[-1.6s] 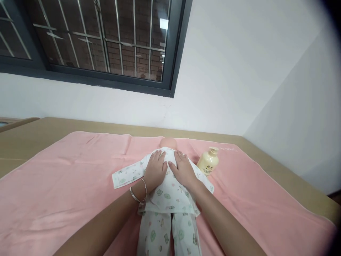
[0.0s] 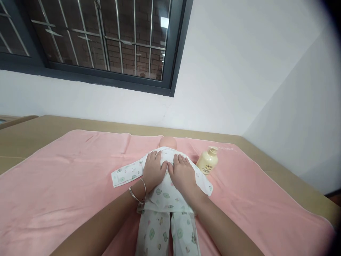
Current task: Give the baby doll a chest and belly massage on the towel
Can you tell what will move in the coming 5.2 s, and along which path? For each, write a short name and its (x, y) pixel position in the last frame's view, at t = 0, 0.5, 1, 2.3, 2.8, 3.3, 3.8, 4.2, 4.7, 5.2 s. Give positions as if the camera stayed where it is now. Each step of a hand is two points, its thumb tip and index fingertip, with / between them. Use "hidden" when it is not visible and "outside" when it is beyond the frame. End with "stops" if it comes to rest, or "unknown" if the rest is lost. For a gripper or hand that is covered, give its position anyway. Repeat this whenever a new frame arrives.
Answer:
left hand: (164, 161)/(163, 152) (166, 162)/(168, 162) (166, 161)/(166, 153) (164, 162)/(164, 154) (164, 162)/(164, 154) (165, 162)/(168, 155) (165, 162)/(166, 153) (164, 162)/(165, 156) (165, 163)/(168, 160) (164, 162)/(165, 154)
right hand: (170, 162)/(176, 154) (170, 162)/(169, 154) (171, 161)/(172, 151) (171, 163)/(173, 153) (171, 163)/(173, 153) (171, 163)/(173, 153) (171, 161)/(174, 151) (170, 164)/(172, 156) (170, 165)/(169, 155) (170, 163)/(172, 153)

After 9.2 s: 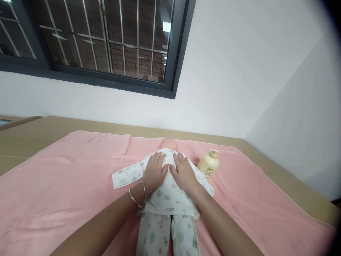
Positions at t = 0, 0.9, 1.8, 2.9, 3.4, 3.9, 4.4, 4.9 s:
left hand: (166, 164)/(166, 156) (165, 164)/(166, 155) (165, 164)/(165, 154) (166, 165)/(167, 163) (166, 164)/(169, 160) (165, 164)/(165, 155) (162, 161)/(161, 151) (162, 161)/(162, 152)

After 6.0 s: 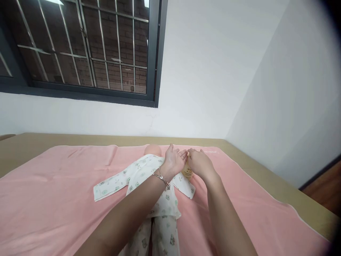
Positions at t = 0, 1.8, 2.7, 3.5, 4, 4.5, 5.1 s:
left hand: (173, 144)/(179, 149) (142, 175)/(165, 168) unknown
right hand: (192, 157)/(187, 155) (128, 215)/(139, 165) (105, 239)/(102, 221) (110, 251)/(122, 187) (148, 172)/(148, 155) (148, 165)/(146, 159) (152, 166)/(155, 159)

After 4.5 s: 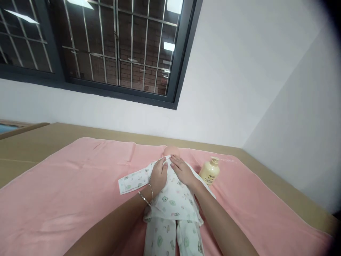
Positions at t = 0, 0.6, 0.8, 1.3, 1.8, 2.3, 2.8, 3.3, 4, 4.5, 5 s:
left hand: (166, 163)/(167, 158) (166, 164)/(169, 160) (166, 164)/(170, 161) (166, 166)/(169, 162) (168, 167)/(169, 160) (169, 167)/(173, 165) (170, 167)/(173, 162) (169, 168)/(171, 164) (171, 169)/(175, 164) (170, 168)/(171, 160) (170, 167)/(171, 161)
right hand: (171, 164)/(168, 158) (174, 166)/(176, 159) (171, 172)/(172, 163) (173, 169)/(178, 162) (173, 169)/(176, 160) (174, 170)/(176, 163) (174, 170)/(175, 159) (177, 170)/(176, 164) (176, 170)/(174, 162) stops

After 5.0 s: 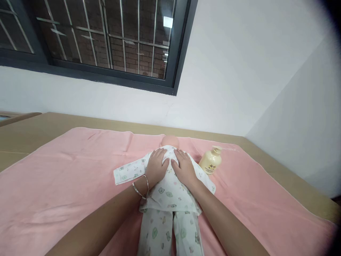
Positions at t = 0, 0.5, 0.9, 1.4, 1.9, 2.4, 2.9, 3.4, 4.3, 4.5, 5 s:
left hand: (167, 158)/(168, 151) (167, 158)/(168, 151) (167, 158)/(168, 151) (168, 159)/(170, 151) (167, 159)/(168, 150) (168, 161)/(171, 161) (166, 159)/(166, 151) stops
right hand: (173, 159)/(173, 150) (173, 159)/(173, 150) (174, 160)/(177, 152) (175, 161)/(172, 151) (174, 161)/(173, 151) (177, 163)/(173, 158) (176, 161)/(173, 151) stops

